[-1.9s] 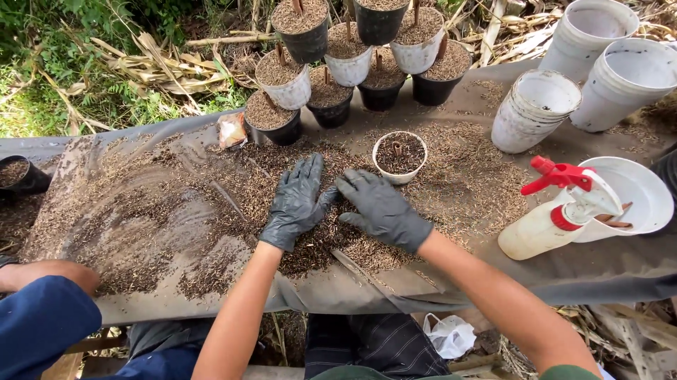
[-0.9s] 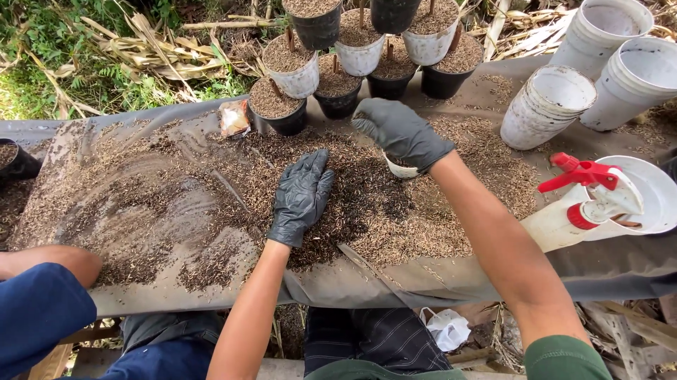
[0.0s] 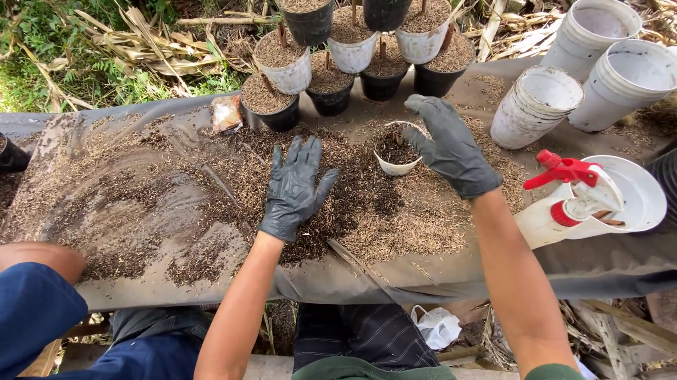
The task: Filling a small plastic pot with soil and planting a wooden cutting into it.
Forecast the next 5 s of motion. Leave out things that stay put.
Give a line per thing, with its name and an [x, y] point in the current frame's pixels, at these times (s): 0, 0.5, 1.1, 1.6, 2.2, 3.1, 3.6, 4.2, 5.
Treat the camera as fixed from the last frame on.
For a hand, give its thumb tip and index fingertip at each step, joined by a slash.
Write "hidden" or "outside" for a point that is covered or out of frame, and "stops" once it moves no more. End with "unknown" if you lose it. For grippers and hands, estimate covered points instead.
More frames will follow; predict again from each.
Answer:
left hand: [337, 174]/[324, 142] [416, 189]/[398, 139] [406, 179]/[387, 123] [401, 164]/[383, 125] [403, 176]/[394, 130] [401, 172]/[396, 126] [401, 177]/[396, 135] [409, 185]/[404, 148] [395, 174]/[390, 132]
right hand: [402, 137]/[404, 106] [393, 172]/[415, 110] [388, 177]/[411, 116] [396, 181]/[396, 130] [392, 179]/[394, 127] [391, 183]/[394, 131] [392, 182]/[394, 134] [400, 175]/[402, 144] [402, 176]/[405, 159]

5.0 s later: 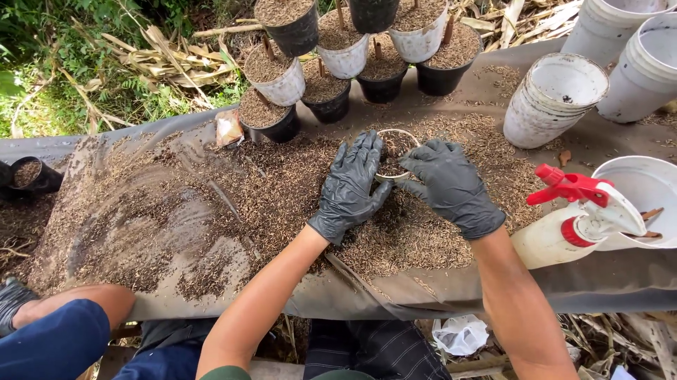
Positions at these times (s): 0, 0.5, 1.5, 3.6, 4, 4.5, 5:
left hand: [391, 183]/[384, 140] [395, 182]/[392, 129] [392, 186]/[396, 132] [380, 178]/[384, 147] [341, 193]/[327, 153] [325, 175]/[321, 169] [376, 135]/[370, 128]
right hand: [401, 183]/[404, 165] [401, 187]/[398, 155] [398, 190]/[393, 145] [397, 177]/[399, 155] [408, 163]/[407, 137] [390, 176]/[409, 120] [381, 192]/[407, 129]

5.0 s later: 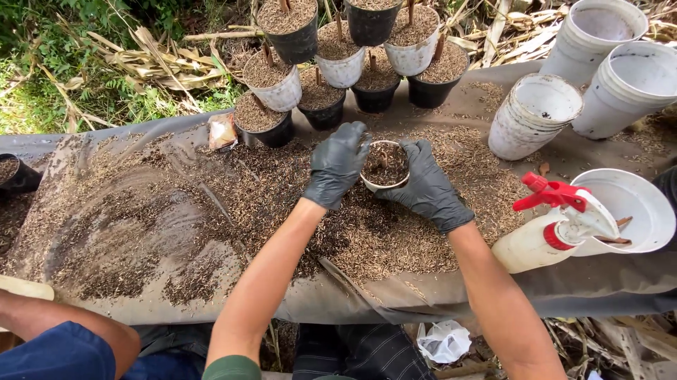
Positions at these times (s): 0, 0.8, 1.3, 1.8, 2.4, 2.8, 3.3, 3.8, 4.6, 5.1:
left hand: [369, 142]/[364, 135] [385, 162]/[378, 133] [427, 219]/[393, 171] [428, 216]/[405, 174] [387, 191]/[383, 145] [383, 191]/[379, 149] [393, 218]/[385, 169] [389, 196]/[376, 144] [400, 191]/[373, 126] [399, 185]/[376, 124]
right hand: [373, 198]/[398, 138] [371, 202]/[381, 136] [394, 194]/[395, 144] [406, 200]/[388, 147] [384, 201]/[395, 143] [379, 202]/[388, 132] [383, 203]/[385, 154] [378, 205]/[385, 146] [406, 198]/[420, 130] [409, 189]/[431, 137]

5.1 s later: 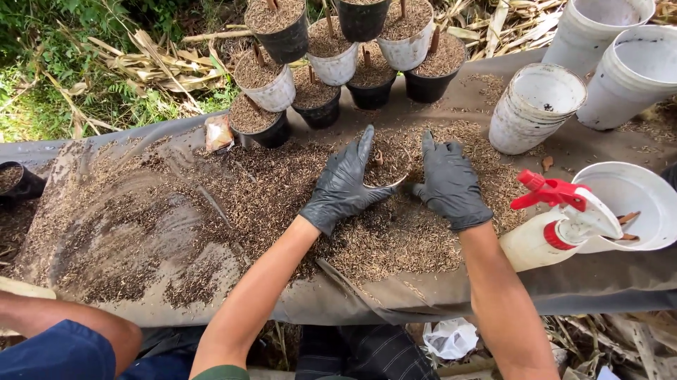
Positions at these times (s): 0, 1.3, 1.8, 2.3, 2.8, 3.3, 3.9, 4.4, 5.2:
left hand: [396, 183]/[371, 122] [396, 189]/[379, 130] [395, 192]/[380, 133] [391, 185]/[372, 135] [393, 202]/[378, 151] [388, 192]/[374, 158] [395, 194]/[375, 157] [391, 195]/[377, 149] [394, 192]/[385, 141]
right hand: [408, 187]/[429, 133] [395, 191]/[412, 130] [389, 199]/[388, 142] [382, 208]/[382, 147] [374, 207]/[383, 149] [389, 199]/[390, 156] [392, 201]/[390, 151] [390, 200]/[383, 149] [394, 204]/[387, 149]

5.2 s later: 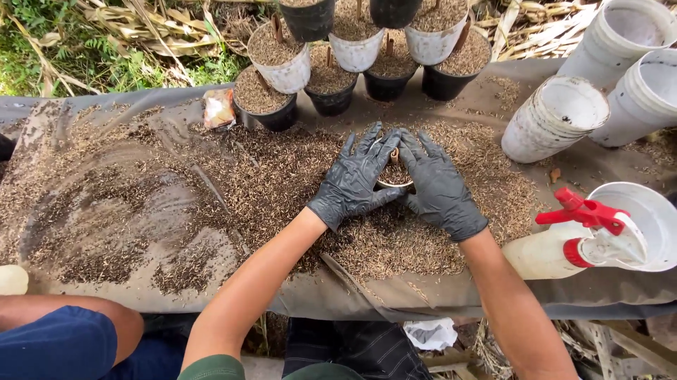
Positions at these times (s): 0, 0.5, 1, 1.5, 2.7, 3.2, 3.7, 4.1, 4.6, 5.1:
left hand: [404, 193]/[401, 139] [400, 194]/[398, 135] [390, 192]/[391, 154] [389, 194]/[392, 155] [404, 190]/[386, 131] [407, 190]/[396, 129] [410, 182]/[389, 126] [409, 186]/[393, 132] [403, 180]/[394, 144] [392, 188]/[387, 160]
right hand: [398, 203]/[397, 146] [389, 208]/[396, 150] [391, 214]/[394, 166] [388, 218]/[393, 170] [394, 203]/[398, 149] [396, 217]/[401, 146] [391, 196]/[395, 142] [391, 215]/[398, 148] [388, 202]/[397, 152] [390, 197]/[398, 156]

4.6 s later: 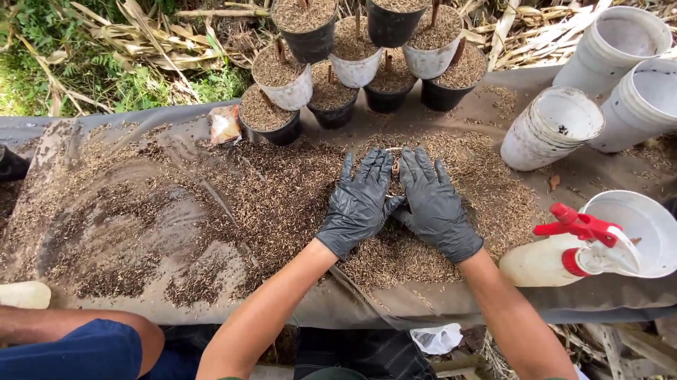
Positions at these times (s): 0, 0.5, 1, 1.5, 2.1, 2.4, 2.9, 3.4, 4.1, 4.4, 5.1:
small white plastic pot with soil and wooden cutting: [396, 174] [396, 174] [396, 174] [396, 174] [396, 174] [400, 179] [385, 87] outside outside stops
left hand: [404, 194]/[394, 159] [394, 201]/[388, 174] [408, 215]/[396, 182] [404, 198]/[392, 145] [407, 205]/[392, 151] [415, 204]/[383, 133] [406, 103]/[348, 24] outside outside outside outside
right hand: [391, 213]/[398, 165] [393, 209]/[399, 170] [398, 217]/[396, 185] [387, 213]/[392, 155] [400, 214]/[400, 157] [405, 213]/[433, 139] [463, 144]/[472, 121] [419, 156]/[442, 125] [409, 162]/[428, 132] [408, 164]/[424, 135] [409, 165]/[423, 136]

